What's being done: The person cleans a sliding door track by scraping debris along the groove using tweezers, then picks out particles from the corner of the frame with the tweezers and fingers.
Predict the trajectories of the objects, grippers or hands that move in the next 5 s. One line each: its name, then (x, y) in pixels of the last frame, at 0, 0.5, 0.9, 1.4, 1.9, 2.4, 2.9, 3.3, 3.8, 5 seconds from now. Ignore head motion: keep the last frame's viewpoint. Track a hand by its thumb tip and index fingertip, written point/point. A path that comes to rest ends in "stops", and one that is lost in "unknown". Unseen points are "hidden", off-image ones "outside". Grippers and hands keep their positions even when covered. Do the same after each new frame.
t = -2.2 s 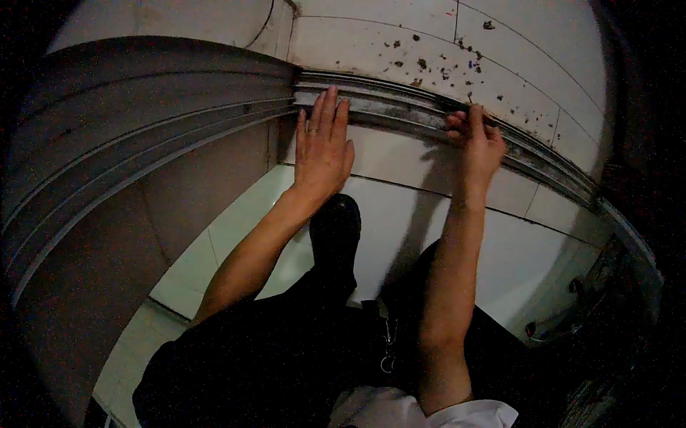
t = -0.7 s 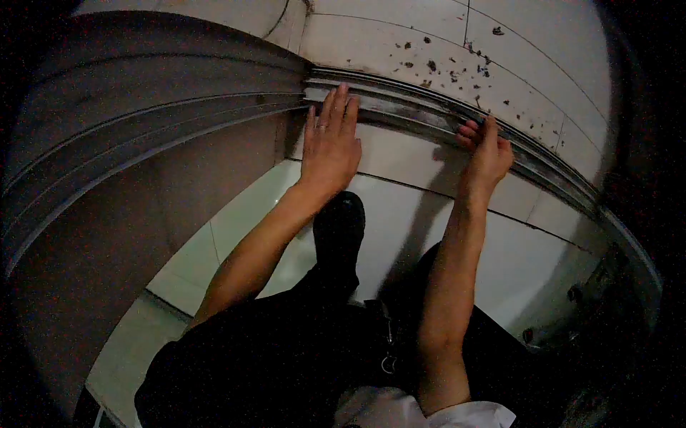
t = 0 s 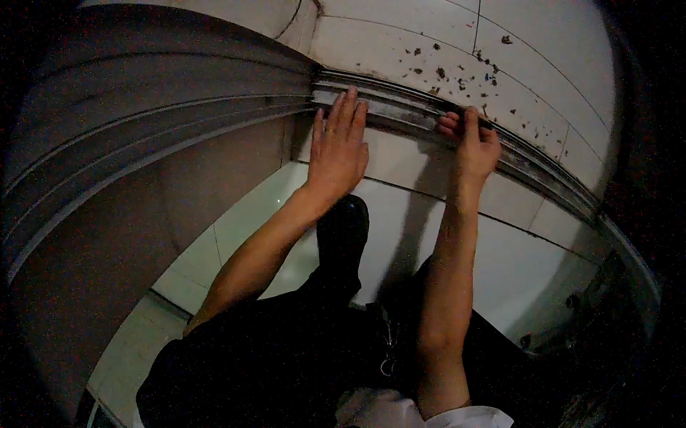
black tweezers: (459, 110) (415, 96) (405, 93) (430, 99) (394, 92) (403, 85) (413, 78) (422, 73) (419, 92) (386, 111)
right hand: (471, 107)/(461, 111) (419, 88)/(411, 90) (405, 85)/(400, 89) (435, 91)/(425, 91) (380, 85)/(392, 81) (349, 86)/(364, 88) (360, 84)/(370, 87) (411, 67)/(419, 64) (411, 89)/(418, 87) (378, 111)/(382, 100)

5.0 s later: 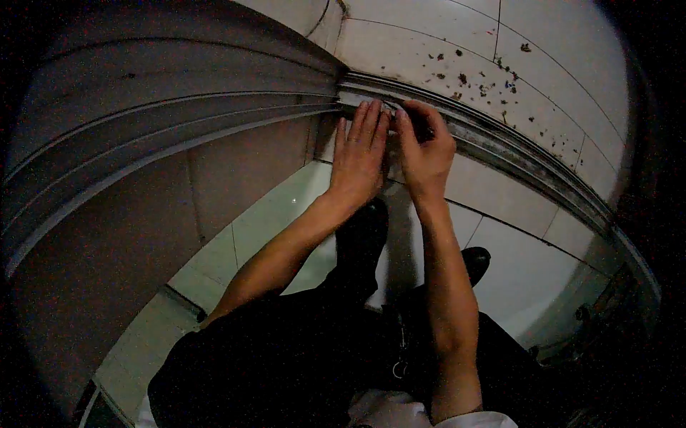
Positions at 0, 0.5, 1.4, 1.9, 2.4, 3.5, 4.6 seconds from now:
black tweezers: (411, 116) (429, 116) (410, 120) stops
right hand: (402, 115)/(406, 105) (422, 115)/(426, 108) (409, 125)/(410, 116) stops

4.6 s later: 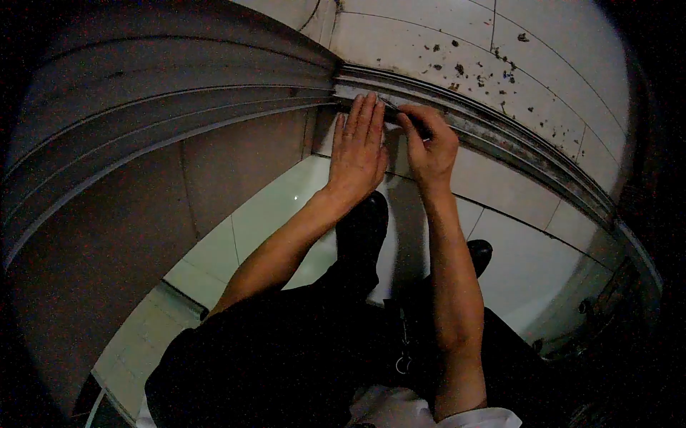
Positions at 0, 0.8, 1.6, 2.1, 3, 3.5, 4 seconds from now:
black tweezers: (405, 114) (485, 115) (418, 110) (377, 98) (355, 106) stops
right hand: (404, 119)/(405, 109) (481, 114)/(485, 112) (418, 112)/(420, 105) (373, 101)/(377, 92) (355, 111)/(357, 102) (362, 111)/(363, 102) (357, 108)/(358, 100)

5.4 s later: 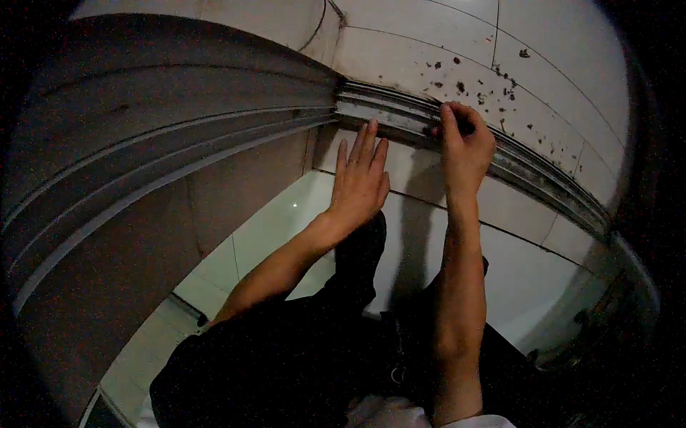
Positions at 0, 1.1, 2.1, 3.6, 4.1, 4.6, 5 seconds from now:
black tweezers: (457, 118) (368, 125) (359, 122) (427, 119) (368, 124) (365, 120) (361, 124)
left hand: (383, 176)/(383, 140) (378, 194)/(380, 156) (382, 192)/(382, 150) (384, 175)/(386, 136) (382, 183)/(380, 145) (389, 183)/(386, 145) (385, 182)/(385, 148)
right hand: (446, 108)/(448, 107) (371, 135)/(369, 123) (360, 127)/(359, 118) (418, 121)/(421, 110) (369, 132)/(368, 121) (363, 128)/(364, 117) (361, 130)/(362, 120)

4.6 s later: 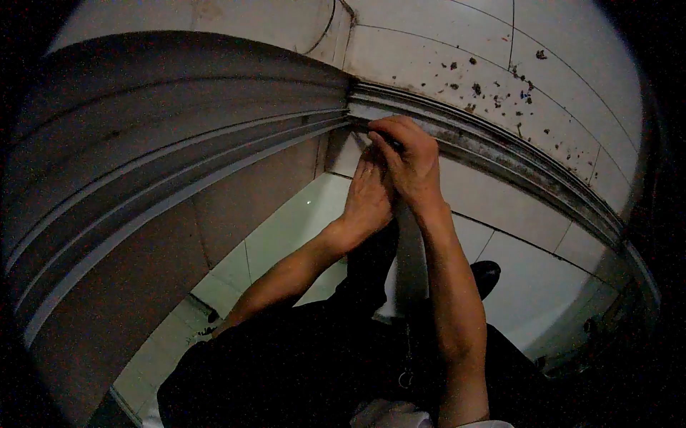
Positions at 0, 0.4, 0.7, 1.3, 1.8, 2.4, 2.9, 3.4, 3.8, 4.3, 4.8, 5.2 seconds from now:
black tweezers: (376, 129) (372, 133) (392, 134) (473, 111) (393, 122) (382, 121) (390, 121) (467, 115) (474, 117) (493, 126) (481, 116) (494, 129)
right hand: (375, 137)/(375, 127) (372, 140)/(373, 129) (390, 136)/(391, 127) (465, 115)/(469, 108) (386, 116)/(386, 117) (373, 111)/(372, 118) (389, 114)/(385, 116) (470, 110)/(467, 112) (472, 113)/(473, 113) (490, 117)/(491, 121) (481, 124)/(483, 117) (493, 138)/(498, 127)

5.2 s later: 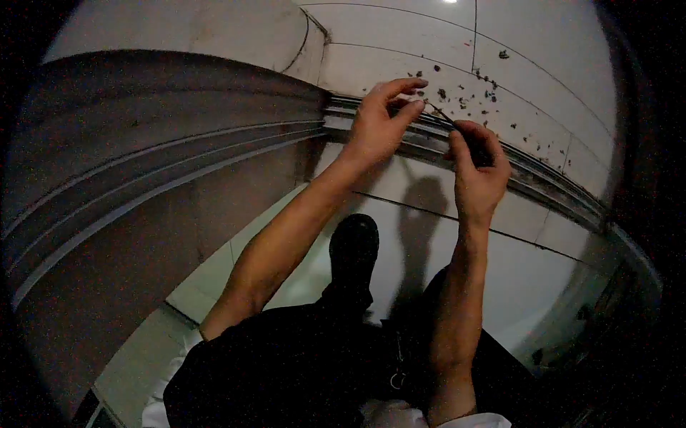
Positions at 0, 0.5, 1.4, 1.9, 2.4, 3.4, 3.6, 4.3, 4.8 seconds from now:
black tweezers: (454, 125) (478, 131) (368, 130) (348, 127) (355, 119) (402, 109) (407, 111) (375, 109) (355, 104)
left hand: (421, 104)/(424, 90) (419, 89)/(427, 72) (383, 172)/(380, 140) (385, 171)/(378, 140) (387, 169)/(376, 137) (381, 169)/(382, 135) (380, 170)/(381, 136) (387, 171)/(384, 138) (389, 174)/(382, 136)
right hand: (454, 133)/(458, 123) (476, 136)/(479, 129) (365, 135)/(368, 126) (345, 128)/(347, 117) (353, 120)/(355, 113) (404, 105)/(410, 99) (402, 110)/(409, 107) (367, 102)/(365, 108) (348, 100)/(351, 103)

